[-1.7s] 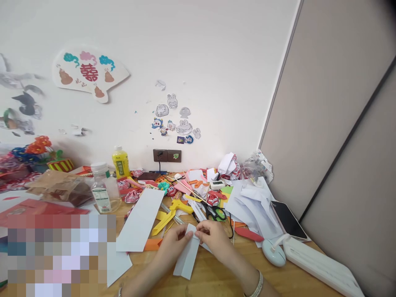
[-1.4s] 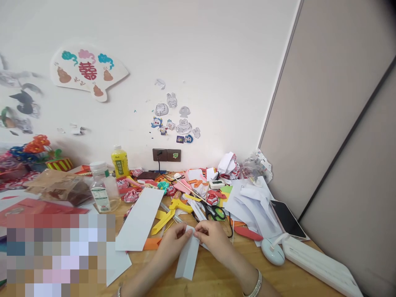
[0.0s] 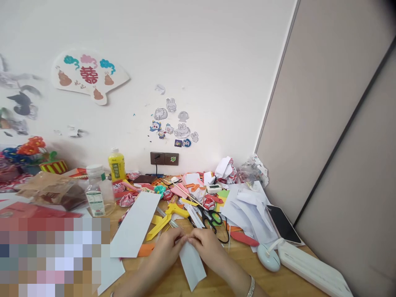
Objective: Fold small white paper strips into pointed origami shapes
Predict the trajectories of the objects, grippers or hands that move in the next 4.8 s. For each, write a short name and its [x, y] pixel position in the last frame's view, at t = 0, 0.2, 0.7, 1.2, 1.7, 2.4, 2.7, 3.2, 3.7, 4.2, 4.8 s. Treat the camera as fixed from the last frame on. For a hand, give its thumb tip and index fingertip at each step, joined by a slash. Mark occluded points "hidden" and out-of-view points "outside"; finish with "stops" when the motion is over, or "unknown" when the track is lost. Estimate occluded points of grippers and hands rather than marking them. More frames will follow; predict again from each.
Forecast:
small white paper strip folded to points: [192, 263] [191, 255] [186, 232] [190, 221] [189, 221] [189, 222] [188, 222] [187, 224] [189, 244] [193, 250] [191, 247]
left hand: [188, 235]/[185, 246] [186, 230]/[182, 241] [183, 225]/[180, 235] [190, 229]/[184, 237] [191, 230]/[186, 236] [195, 237]/[190, 233] [195, 236]/[189, 234] [190, 229]/[189, 231] [193, 234]/[192, 231] [193, 233]/[189, 241] [191, 230]/[188, 241]
right hand: [191, 238]/[188, 244] [194, 234]/[192, 244] [195, 232]/[190, 232] [188, 239]/[188, 240] [192, 233]/[192, 236] [195, 231]/[193, 225] [192, 236]/[192, 222] [190, 241]/[191, 223] [192, 235]/[193, 221] [193, 232]/[187, 233] [192, 236]/[186, 235]

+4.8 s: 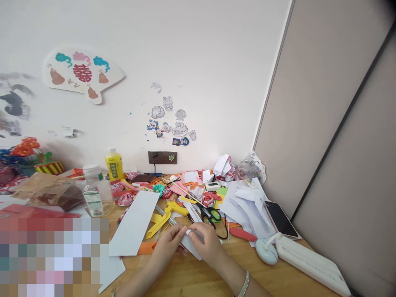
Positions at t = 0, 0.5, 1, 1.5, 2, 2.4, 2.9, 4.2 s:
small white paper strip folded to points: [191, 244] [192, 245] [193, 246] [191, 242] [188, 218] [187, 217] [188, 217] [190, 219]
left hand: [190, 227]/[187, 239] [192, 228]/[187, 240] [190, 230]/[187, 245] [189, 234]/[187, 247] [185, 223]/[182, 230] [188, 224]/[188, 235] [189, 227]/[191, 238] [193, 230]/[191, 242]
right hand: [191, 233]/[185, 232] [191, 232]/[190, 236] [191, 231]/[191, 240] [191, 231]/[194, 241] [190, 236]/[184, 234] [190, 234]/[185, 232] [191, 231]/[190, 231] [191, 231]/[191, 232]

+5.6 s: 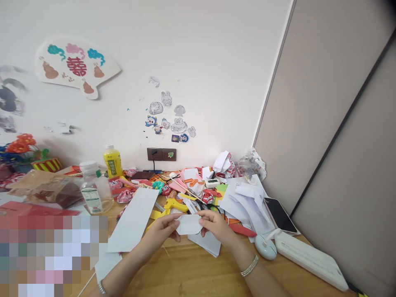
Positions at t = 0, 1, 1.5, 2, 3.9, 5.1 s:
small white paper strip folded to points: [189, 224] [188, 234] [189, 233] [189, 238] [189, 237] [193, 250]
left hand: [184, 220]/[188, 217] [188, 223]/[185, 232] [188, 223]/[183, 232] [190, 226]/[185, 238] unknown
right hand: [199, 220]/[194, 216] [193, 226]/[190, 230] [193, 226]/[191, 228] [193, 230]/[189, 232] [196, 222]/[192, 214] [190, 231]/[186, 228]

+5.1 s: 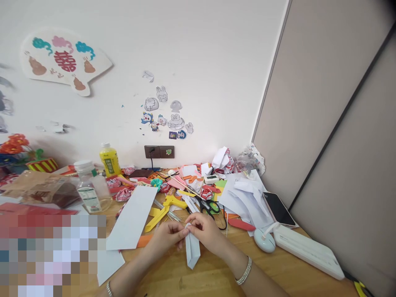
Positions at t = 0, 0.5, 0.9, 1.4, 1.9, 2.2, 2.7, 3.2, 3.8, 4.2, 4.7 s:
small white paper strip folded to points: [192, 246] [191, 242] [191, 242] [193, 239] [195, 238] [195, 236] [196, 242] [182, 217] [185, 221] [186, 219] [186, 223]
left hand: [191, 229]/[184, 242] [189, 223]/[184, 237] [190, 223]/[185, 236] [193, 232]/[189, 231] [196, 245]/[190, 244] [196, 243]/[189, 243] [197, 245]/[191, 245] [186, 220]/[181, 225] [182, 217]/[179, 217] [182, 218]/[183, 214] [182, 216]/[182, 221]
right hand: [188, 228]/[185, 225] [185, 233]/[183, 220] [187, 233]/[183, 219] [189, 229]/[186, 216] [192, 225]/[191, 216] [191, 227]/[190, 212] [191, 222]/[190, 209] [186, 228]/[189, 228] [191, 222]/[192, 218] [195, 217]/[193, 214] [195, 216]/[190, 217]

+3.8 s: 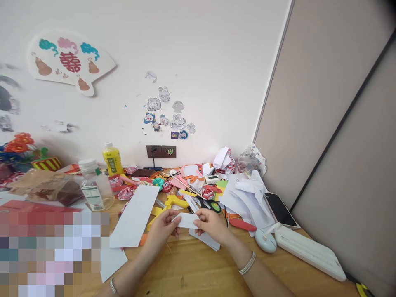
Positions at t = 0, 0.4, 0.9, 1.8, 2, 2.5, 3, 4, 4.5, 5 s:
small white paper strip folded to points: [187, 220] [188, 218] [188, 222] [188, 223] [188, 226] [189, 228] [189, 229] [188, 227] [189, 218] [187, 220]
left hand: [184, 216]/[181, 216] [184, 217]/[185, 213] [184, 215]/[184, 220] [187, 221]/[185, 223] [188, 223]/[187, 225] [190, 224]/[186, 233] [188, 222]/[184, 230] [187, 226]/[184, 224] [186, 220]/[187, 220] [184, 215]/[183, 223]
right hand: [193, 221]/[194, 217] [197, 216]/[194, 213] [197, 216]/[192, 216] [193, 222]/[191, 224] [192, 224]/[191, 229] [191, 227]/[191, 232] [191, 224]/[190, 234] [194, 227]/[187, 224] [194, 219]/[190, 219] [192, 220]/[189, 226]

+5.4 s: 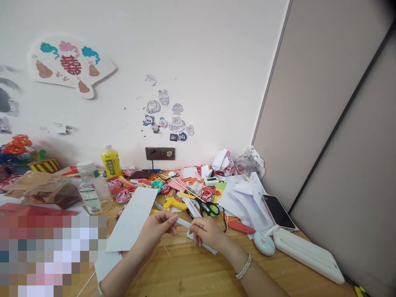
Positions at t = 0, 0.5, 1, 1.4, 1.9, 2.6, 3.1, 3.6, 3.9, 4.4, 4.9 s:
small white paper strip folded to points: [184, 223] [184, 223] [182, 221] [180, 219] [193, 210] [189, 210] stops
small flat white paper strip: [204, 243] [204, 243] [204, 243] [204, 243] [204, 243] [204, 243] [199, 242] [196, 246] [184, 233] [175, 240] [171, 244]
left hand: [181, 215]/[177, 224] [180, 214]/[176, 223] [173, 209]/[171, 220] [170, 207]/[168, 217] [170, 206]/[174, 211] [175, 211]/[175, 218] [179, 214]/[178, 223] [185, 222]/[183, 232] [190, 225]/[192, 228] [194, 228]/[195, 233] [195, 229]/[191, 237]
right hand: [189, 227]/[190, 237] [190, 228]/[193, 240] [189, 228]/[193, 240] [193, 223]/[194, 234] [202, 213]/[203, 221] [197, 236]/[202, 236] [197, 234]/[200, 235] [197, 230]/[198, 236] [196, 220]/[196, 225] [190, 222]/[192, 218] [190, 222]/[193, 226]

